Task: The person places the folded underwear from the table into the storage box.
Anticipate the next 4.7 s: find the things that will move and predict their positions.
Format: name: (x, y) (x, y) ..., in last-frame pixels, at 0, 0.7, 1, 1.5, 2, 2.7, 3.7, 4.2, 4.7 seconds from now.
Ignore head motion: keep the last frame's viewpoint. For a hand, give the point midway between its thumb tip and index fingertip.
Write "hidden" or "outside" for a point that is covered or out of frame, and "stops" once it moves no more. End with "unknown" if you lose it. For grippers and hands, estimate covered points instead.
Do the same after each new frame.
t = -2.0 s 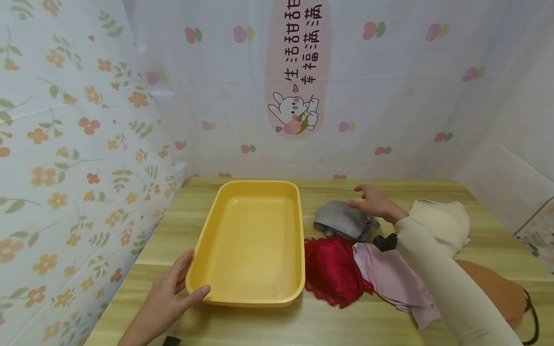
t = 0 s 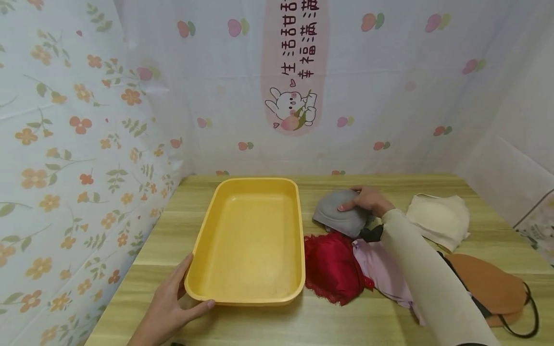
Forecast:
folded gray bra: (341, 212) (343, 201) (339, 195) (317, 186) (280, 186) (251, 201) (245, 209) stops
right hand: (347, 199) (355, 183) (350, 176) (330, 165) (296, 167) (268, 186) (263, 202) (262, 206) (252, 195)

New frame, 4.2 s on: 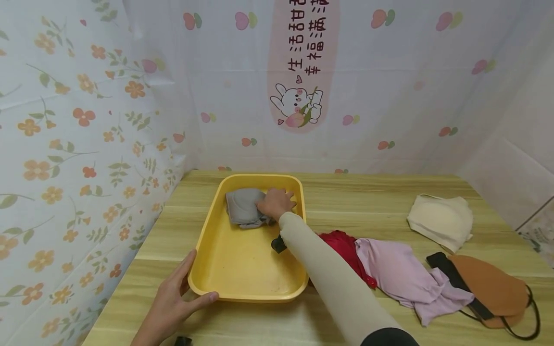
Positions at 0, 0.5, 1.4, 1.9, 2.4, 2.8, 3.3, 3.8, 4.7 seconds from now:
folded red lace bra: (345, 253) (345, 253) (345, 253) (345, 253) (345, 253) (334, 270) (332, 271) (334, 263) (335, 252)
right hand: (265, 203) (256, 192) (290, 178) (315, 216) (330, 249) (329, 252) (334, 260) (334, 249) (337, 227)

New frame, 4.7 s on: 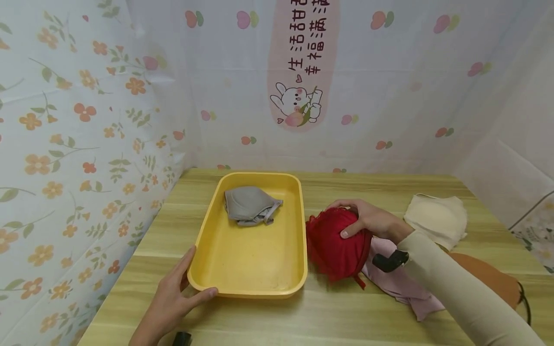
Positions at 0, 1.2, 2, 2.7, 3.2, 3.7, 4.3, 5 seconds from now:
folded red lace bra: (338, 243) (301, 197) (269, 177) (256, 184) (252, 191) (248, 192) (246, 199) (248, 199)
right hand: (336, 225) (298, 176) (274, 155) (264, 166) (262, 174) (258, 180) (259, 189) (260, 191)

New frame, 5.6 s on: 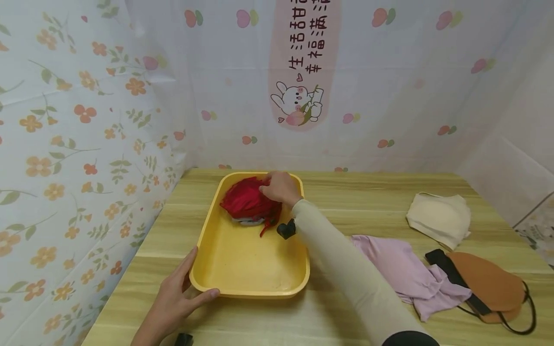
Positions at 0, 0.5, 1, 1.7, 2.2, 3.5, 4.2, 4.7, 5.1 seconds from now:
folded pink bra: (404, 272) (404, 272) (404, 272) (404, 272) (404, 272) (394, 274) (395, 272) (393, 265) (383, 259)
right hand: (265, 186) (273, 185) (298, 186) (339, 228) (370, 246) (391, 263) (390, 251) (387, 240) (379, 232)

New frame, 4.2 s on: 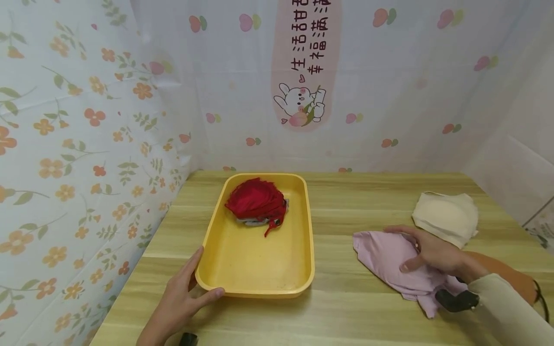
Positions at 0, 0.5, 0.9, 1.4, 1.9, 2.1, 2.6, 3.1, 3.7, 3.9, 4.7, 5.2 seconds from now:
folded pink bra: (400, 266) (398, 259) (387, 253) (371, 246) (352, 240) (340, 234) (309, 207) (291, 184) (272, 202) (268, 218) (264, 243) (265, 255)
right hand: (396, 250) (392, 238) (384, 230) (372, 223) (355, 214) (345, 208) (314, 186) (298, 159) (279, 185) (275, 202) (268, 226) (264, 246)

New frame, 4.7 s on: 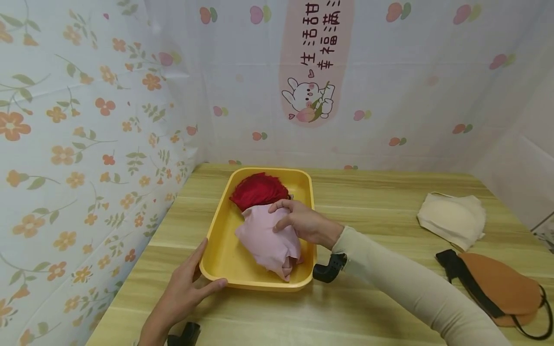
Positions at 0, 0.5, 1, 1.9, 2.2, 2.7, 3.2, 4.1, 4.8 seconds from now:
folded pink bra: (268, 237) (269, 249) (265, 253) stops
right hand: (273, 221) (268, 240) (279, 232) (328, 186) (360, 173) (409, 174) (450, 189) (466, 209) (465, 208)

